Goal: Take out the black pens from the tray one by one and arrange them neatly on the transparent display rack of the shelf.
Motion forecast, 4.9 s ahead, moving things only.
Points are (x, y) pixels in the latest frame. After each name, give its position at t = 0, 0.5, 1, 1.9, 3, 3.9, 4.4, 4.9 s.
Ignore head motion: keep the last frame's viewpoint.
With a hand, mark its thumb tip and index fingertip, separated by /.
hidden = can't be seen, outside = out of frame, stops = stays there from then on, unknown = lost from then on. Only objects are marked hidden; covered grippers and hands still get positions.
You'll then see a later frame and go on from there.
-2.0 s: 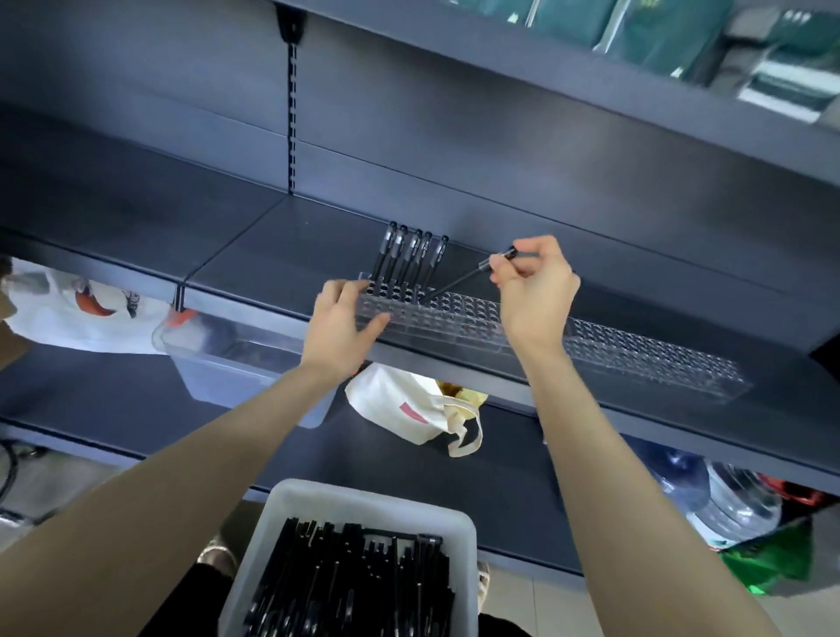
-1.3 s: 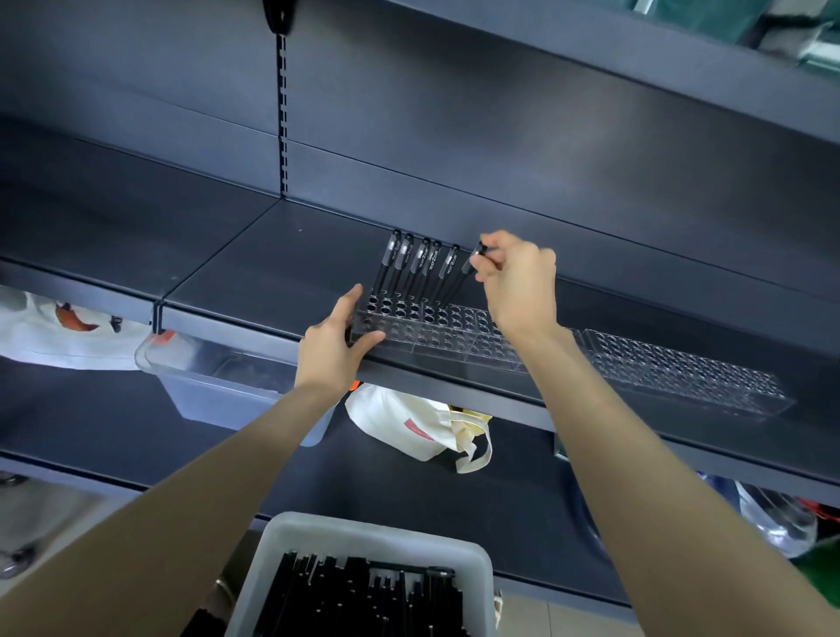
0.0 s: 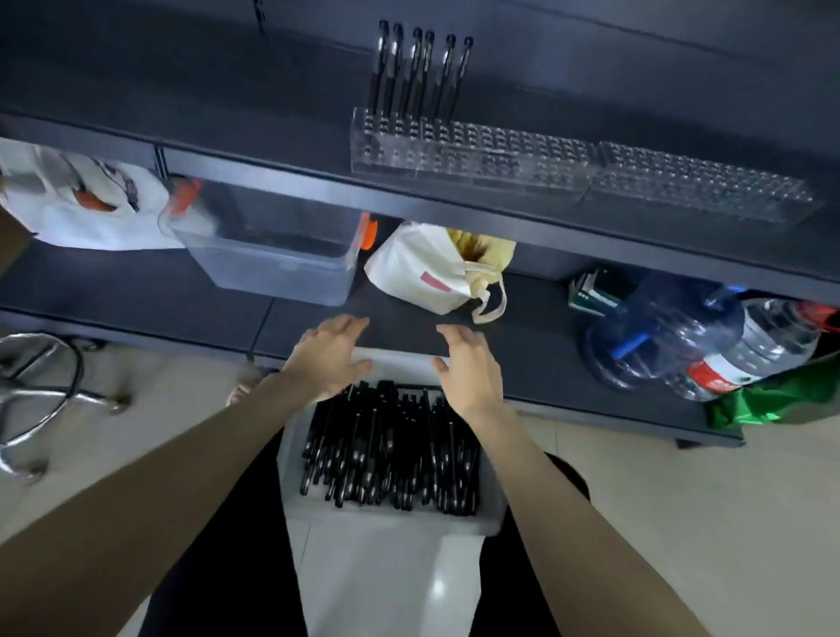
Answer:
black pen: hidden hidden (430, 446) (485, 134) (473, 87) stops
left hand: (374, 354)/(365, 311) (372, 450)/(362, 410) (376, 441)/(364, 413) (418, 185)/(404, 155) (394, 156)/(353, 94) (373, 352)/(363, 310) (374, 436)/(362, 402) (376, 435)/(367, 413)
right hand: (436, 352)/(441, 319) (413, 445)/(436, 418) (426, 432)/(425, 426) (506, 105)/(539, 73) (480, 63)/(488, 35) (440, 347)/(447, 318) (400, 444)/(423, 422) (412, 436)/(419, 441)

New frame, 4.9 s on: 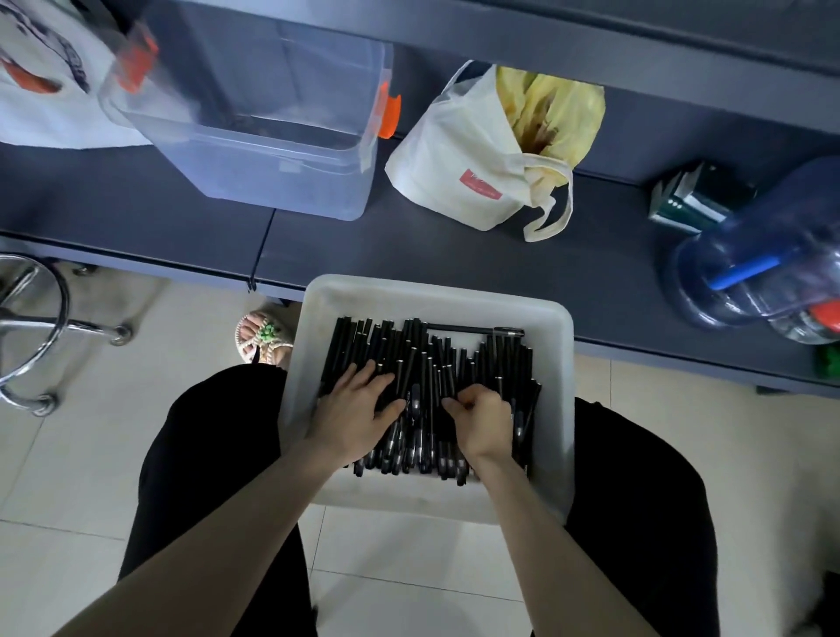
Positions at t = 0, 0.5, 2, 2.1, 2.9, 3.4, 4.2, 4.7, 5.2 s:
black pen: (453, 394) (449, 291) outside outside outside stops
black pen: hidden hidden hidden hidden hidden hidden hidden (445, 344) (537, 120)
left hand: (402, 394)/(390, 364) (443, 264)/(447, 253) outside outside outside (391, 226)/(366, 143) (394, 416)/(383, 372) (403, 359)/(393, 319) (432, 128)/(442, 111)
right hand: (449, 393)/(456, 398) (467, 313)/(460, 295) outside outside outside (519, 228)/(533, 169) (437, 416)/(453, 396) (456, 369)/(449, 355) (645, 91)/(657, 58)

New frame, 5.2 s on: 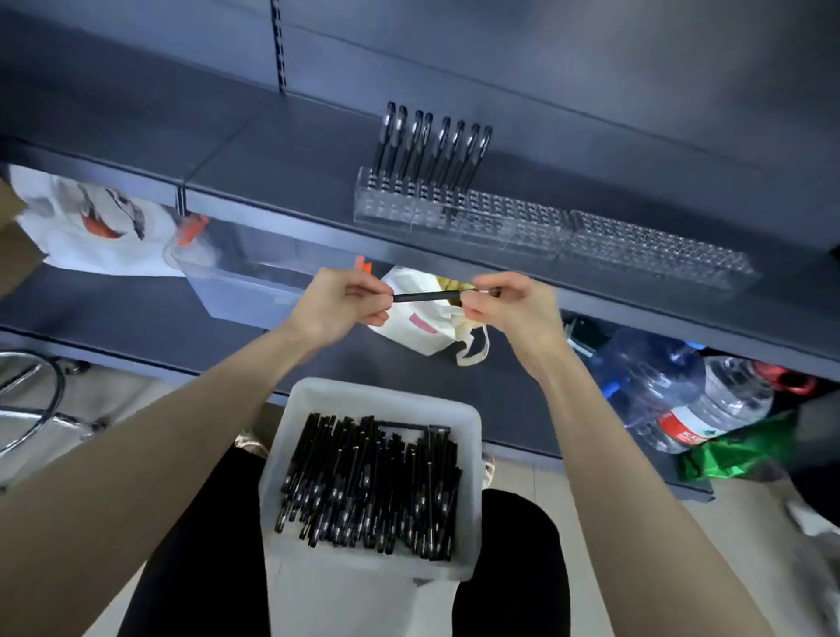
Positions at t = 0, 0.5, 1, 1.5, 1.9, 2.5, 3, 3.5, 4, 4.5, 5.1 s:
black pen: (444, 296) (490, 189) (507, 157) (487, 169) stops
black pen: hidden hidden hidden hidden hidden hidden hidden (403, 483) (412, 355) (486, 214) (524, 157)
left hand: (386, 304)/(390, 299) (426, 216)/(420, 206) (402, 206)/(356, 160) (395, 210)/(355, 165) (389, 221)/(338, 166) (350, 419)/(341, 374) (348, 482)/(336, 444) (350, 468)/(339, 444) (388, 342)/(390, 347) (426, 238)/(417, 228) (407, 206)/(354, 160)
right hand: (465, 300)/(471, 288) (518, 155)/(544, 132) (523, 125)/(536, 115) (501, 150)/(501, 134) (501, 176)/(507, 144) (413, 421)/(423, 394) (384, 489)/(409, 472) (396, 475)/(399, 477) (435, 368)/(436, 357) (510, 190)/(539, 160) (543, 134)/(559, 116)

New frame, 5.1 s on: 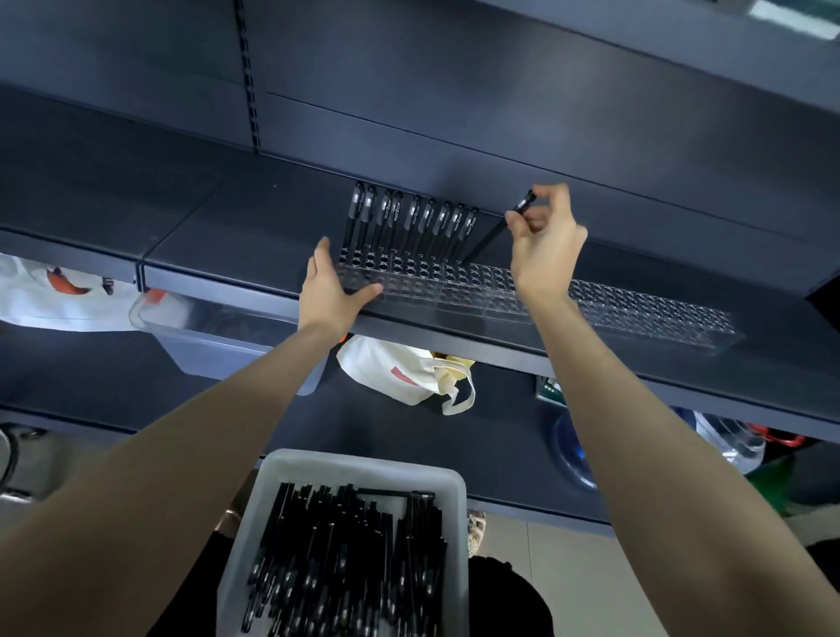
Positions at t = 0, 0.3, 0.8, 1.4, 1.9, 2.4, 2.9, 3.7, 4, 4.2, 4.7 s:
black pen: (499, 227) (474, 238) stops
black pen: hidden hidden hidden hidden hidden (382, 514) (402, 411) (514, 245) (514, 232) (506, 232) (489, 240)
left hand: (380, 279)/(325, 232) (374, 283)/(326, 236) (367, 301)/(313, 254) (330, 516)/(315, 474) (317, 567)/(308, 526) (327, 520)/(320, 498) (379, 401)/(379, 398) (386, 283)/(317, 234) (377, 284)/(322, 244) stops
right hand: (517, 211)/(531, 193) (489, 226)/(490, 202) (485, 257)/(495, 228) (390, 510)/(399, 486) (360, 576)/(381, 555) (383, 524)/(382, 511) (418, 427)/(426, 422) (528, 224)/(558, 207) (526, 213)/(553, 196) (512, 218)/(535, 197) (504, 228)/(506, 206)

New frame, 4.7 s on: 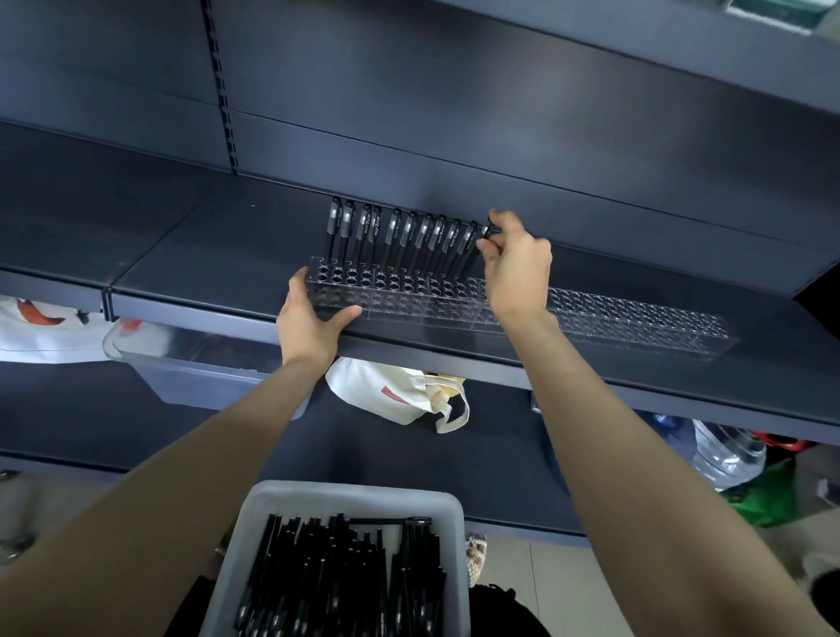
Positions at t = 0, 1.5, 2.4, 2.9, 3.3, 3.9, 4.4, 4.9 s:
black pen: hidden hidden (363, 495) (459, 347) (522, 246) (486, 254) stops
left hand: (356, 303)/(306, 266) (307, 616)/(293, 560) (338, 478)/(333, 468) (400, 363)/(402, 369) (371, 311)/(300, 263) (360, 301)/(302, 258) (353, 316)/(286, 263) (327, 451)/(309, 393)
right hand: (488, 240)/(489, 217) (358, 604)/(381, 565) (383, 519)/(375, 500) (481, 343)/(503, 327) (539, 223)/(565, 208) (499, 241)/(503, 216) (501, 264)/(509, 225) (418, 437)/(425, 396)

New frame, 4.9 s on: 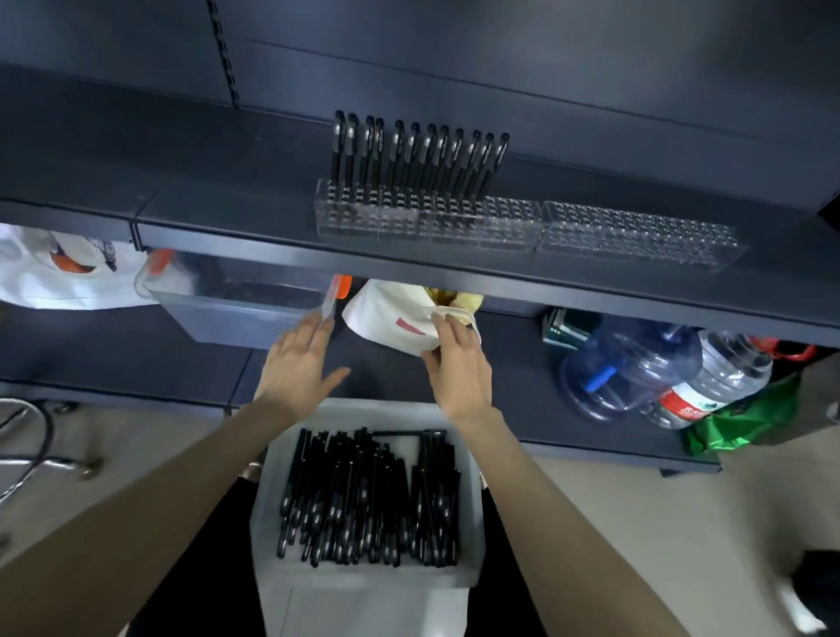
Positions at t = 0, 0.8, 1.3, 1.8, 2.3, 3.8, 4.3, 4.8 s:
black pen: hidden hidden (396, 470) (405, 359) (504, 189) (504, 169) (504, 169) hidden
left hand: (348, 361)/(327, 312) (345, 497)/(326, 459) (345, 476)/(329, 452) (376, 343)/(379, 344) (400, 225)/(366, 201) (364, 242)/(300, 203) (349, 389)/(327, 337) (338, 503)/(317, 460)
right hand: (430, 347)/(436, 310) (379, 498)/(401, 469) (394, 471)/(392, 470) (425, 376)/(426, 368) (529, 164)/(562, 148) (517, 182)/(527, 139) (417, 375)/(425, 340) (372, 505)/(394, 473)

